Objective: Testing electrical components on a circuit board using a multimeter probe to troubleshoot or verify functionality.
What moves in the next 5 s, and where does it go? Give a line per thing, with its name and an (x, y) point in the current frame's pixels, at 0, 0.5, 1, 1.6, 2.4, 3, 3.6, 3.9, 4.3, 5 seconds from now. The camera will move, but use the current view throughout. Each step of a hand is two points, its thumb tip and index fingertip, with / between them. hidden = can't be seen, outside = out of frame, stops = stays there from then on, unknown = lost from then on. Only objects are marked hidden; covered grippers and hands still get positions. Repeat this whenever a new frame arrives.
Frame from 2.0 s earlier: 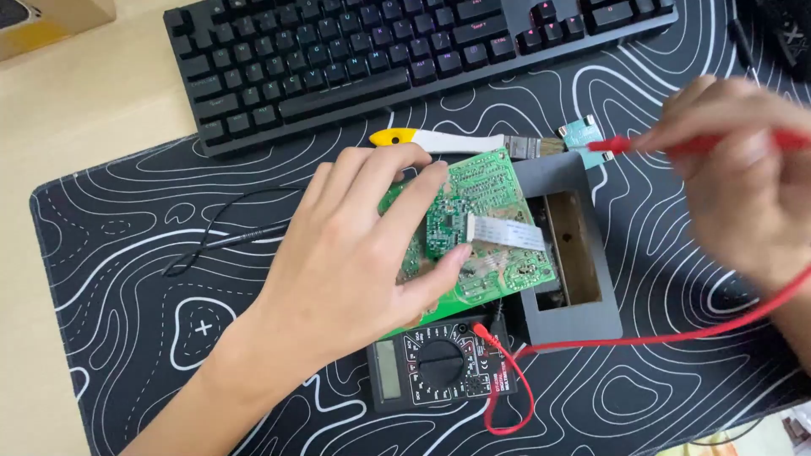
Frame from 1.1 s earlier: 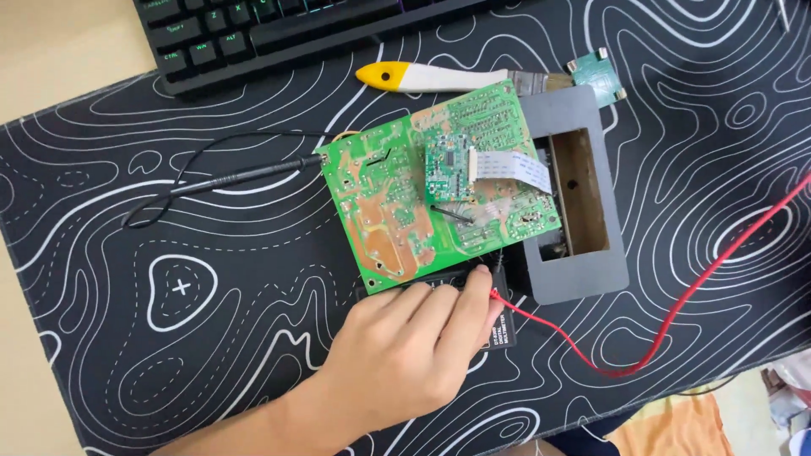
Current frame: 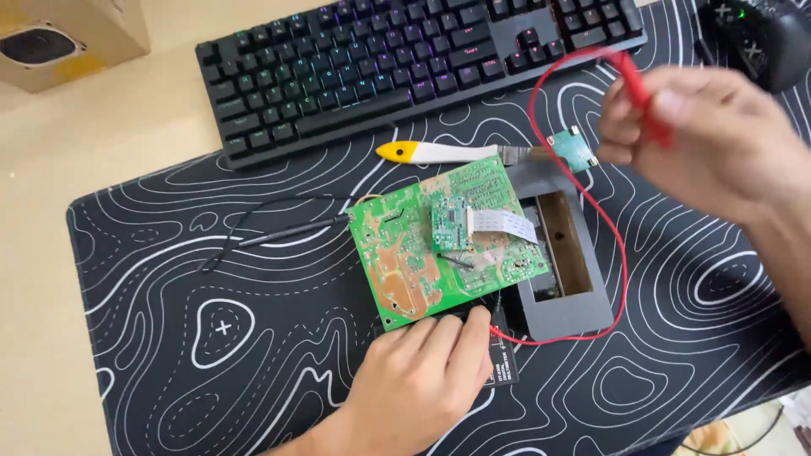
red multimeter probe: (644, 99) (637, 126) (608, 139) (620, 129) (652, 213) (654, 216) (649, 221) (643, 215) (643, 213) (624, 193)
small green circuit board with metal corner tabs: (572, 149) (572, 149) (573, 151) (574, 152) (554, 223) (535, 222) (537, 223) (535, 220) (532, 218) (542, 211)
left hand: (483, 335)/(480, 316) (363, 250)/(334, 301) (351, 241)/(338, 285) (358, 243)/(342, 287) (562, 253)/(544, 194) (528, 237)/(526, 191) (524, 238)/(533, 194) (523, 240)/(531, 194) (522, 241)/(525, 193) (526, 231)/(547, 189)
right hand: (653, 102)/(624, 113) (609, 121)/(601, 117) (580, 140)/(567, 129) (584, 196)/(558, 131) (547, 274)/(590, 220) (551, 261)/(598, 214) (550, 251)/(590, 228) (552, 250)/(587, 231) (552, 251)/(587, 228) (552, 240)/(563, 190)

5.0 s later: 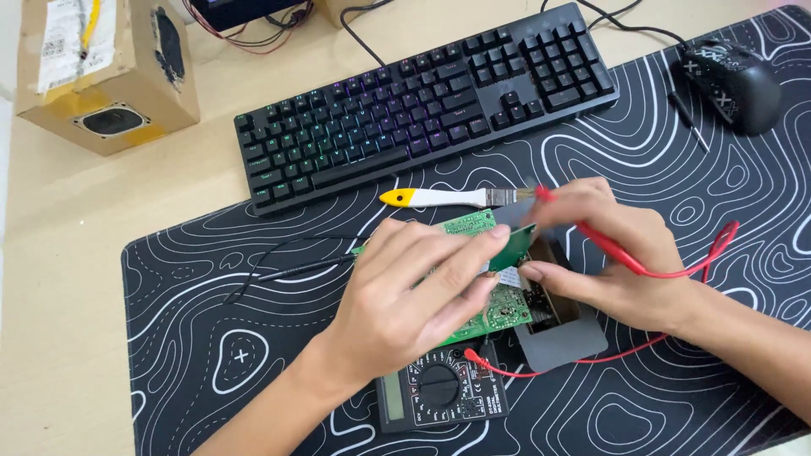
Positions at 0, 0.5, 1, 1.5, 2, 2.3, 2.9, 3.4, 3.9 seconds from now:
red multimeter probe: (588, 233) (588, 251) (586, 259) (586, 266) (576, 278) (582, 259) (579, 261) (584, 284) (611, 291)
small green circuit board with metal corner tabs: (511, 250) (521, 250) (524, 265) (518, 270) (530, 272) (535, 259) (544, 264) (557, 310) (569, 326)
left hand: (493, 268)/(500, 231) (492, 265)/(490, 241) (499, 279)/(486, 280) (493, 263)/(487, 253) (477, 256)/(489, 253) (489, 270)/(499, 272) (503, 292)/(506, 300) (507, 309)/(509, 318) (509, 286)/(521, 293)
right hand: (527, 276)/(533, 230) (528, 284)/(534, 262) (528, 286)/(530, 268) (520, 281)/(527, 274) (516, 278)/(531, 273) (533, 275)/(549, 279) (544, 276)/(544, 305) (561, 319)/(528, 307) (550, 275)/(542, 283)

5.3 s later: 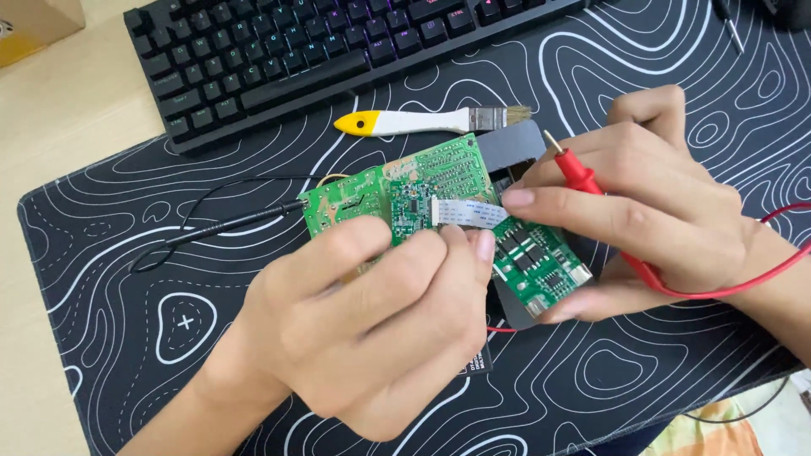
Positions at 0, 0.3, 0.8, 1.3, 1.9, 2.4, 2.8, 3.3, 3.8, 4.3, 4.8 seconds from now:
red multimeter probe: (606, 219) (617, 218) (606, 224) (606, 230) (612, 198) (593, 189) (588, 194) (591, 196) (584, 193) (573, 240) (569, 241)
small green circuit board with metal corner tabs: (537, 265) (527, 251) (522, 245) (525, 238) (519, 237) (503, 234) (496, 232) (492, 233) (477, 219) (431, 165) (463, 196)
left hand: (481, 278)/(477, 262) (471, 267)/(504, 219) (501, 239)/(511, 237) (469, 251)/(496, 243) (520, 294)/(498, 193) (506, 273)/(478, 199) (494, 262)/(479, 194) (510, 283)/(480, 197) (485, 272)/(474, 166) (444, 210)/(449, 116) (454, 227)/(498, 155)
right hand: (544, 320)/(519, 195) (529, 294)/(532, 208) (517, 278)/(527, 210) (515, 272)/(528, 206) (527, 286)/(535, 186) (514, 282)/(521, 177) (511, 272)/(515, 183) (516, 272)/(514, 176) (528, 256)/(501, 165) (545, 252)/(502, 192) (541, 252)/(503, 208)

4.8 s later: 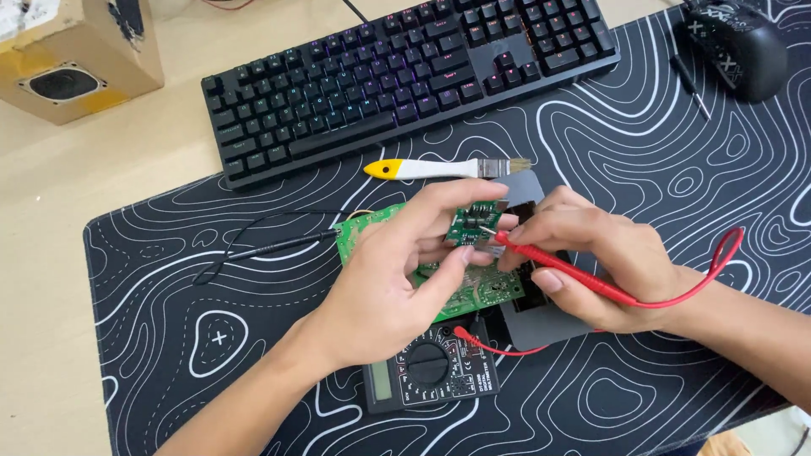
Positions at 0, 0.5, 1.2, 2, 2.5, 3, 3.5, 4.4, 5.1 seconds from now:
red multimeter probe: (564, 267) (566, 263) (581, 264) (577, 248) (586, 261) (576, 264) (579, 266) (577, 283) (597, 255)
small green circuit board with metal corner tabs: (474, 224) (474, 228) (480, 245) (472, 231) (481, 239) (478, 238) (479, 238) (470, 238) (471, 221)
left hand: (467, 250)/(502, 193) (470, 251)/(504, 201) (483, 278)/(504, 201) (474, 265)/(496, 193) (481, 269)/(505, 197) (481, 271)/(504, 200) (478, 270)/(500, 202) (491, 283)/(490, 196) (479, 254)/(490, 232)
right hand: (540, 276)/(507, 239) (548, 268)/(518, 234) (562, 269)/(531, 231) (554, 247)/(523, 220) (566, 263)/(538, 225) (553, 267)/(526, 229) (552, 271)/(523, 237) (551, 286)/(535, 259) (584, 286)/(551, 244)

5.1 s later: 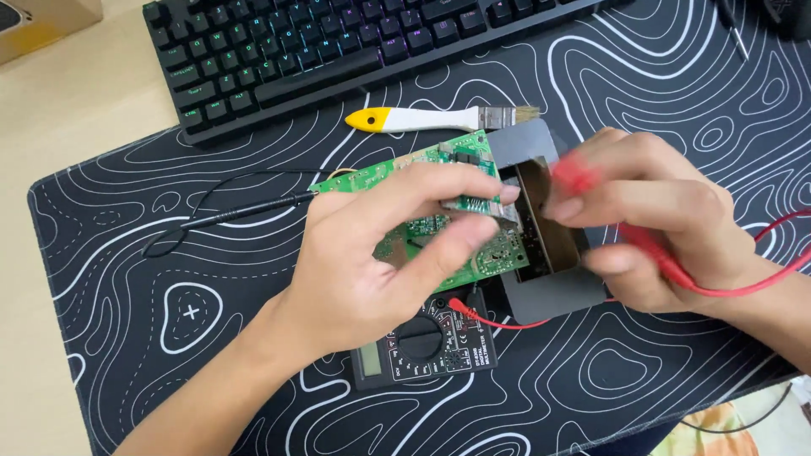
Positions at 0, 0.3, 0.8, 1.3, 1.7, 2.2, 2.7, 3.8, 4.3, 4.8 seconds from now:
red multimeter probe: (623, 224) (631, 165) (558, 142) (633, 123) (623, 161) (605, 170) (619, 182) (608, 183) (584, 212) (595, 209)
small green circuit board with metal corner tabs: (475, 184) (470, 171) (513, 145) (523, 128) (503, 215) (496, 218) (502, 216) (503, 212) (503, 250) (496, 229)
left hand: (484, 225)/(498, 198) (482, 224)/(506, 188) (454, 183)/(457, 157) (458, 185)/(461, 156) (525, 256)/(503, 179) (519, 258)/(490, 180) (469, 198)/(485, 183) (475, 203)/(473, 210) (494, 248)/(488, 257) (470, 213)/(486, 213)
right hand: (606, 261)/(567, 211) (526, 259)/(564, 129) (520, 193)/(494, 122) (556, 124)/(555, 97) (533, 204)/(532, 163) (528, 255)/(527, 171) (521, 257)/(543, 174) (510, 247)/(532, 173) (501, 265)/(506, 202) (498, 258)/(514, 198)

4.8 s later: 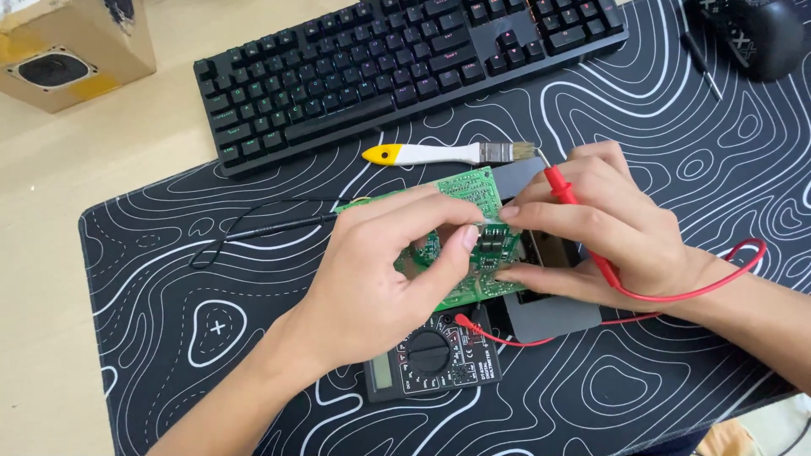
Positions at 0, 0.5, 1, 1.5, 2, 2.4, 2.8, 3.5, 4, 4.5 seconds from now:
red multimeter probe: (582, 228) (588, 223) (580, 215) (584, 224) (589, 215) (577, 224) (580, 225) (575, 244) (587, 221) (598, 211)
left hand: (471, 231)/(485, 232) (471, 231)/(484, 235) (475, 234)/(471, 237) (481, 246)/(491, 250) (474, 243)/(486, 255) (476, 240)/(485, 249) (469, 250)/(485, 243) (475, 242)/(490, 238) (477, 238)/(497, 236) (475, 239)/(495, 228)
right hand: (498, 274)/(510, 219) (503, 270)/(515, 209) (502, 260)/(511, 196) (503, 269)/(510, 210) (515, 264)/(514, 197) (505, 265)/(512, 205) (506, 266)/(509, 208) (504, 262)/(504, 217) (497, 269)/(515, 205) (515, 279)/(523, 198)

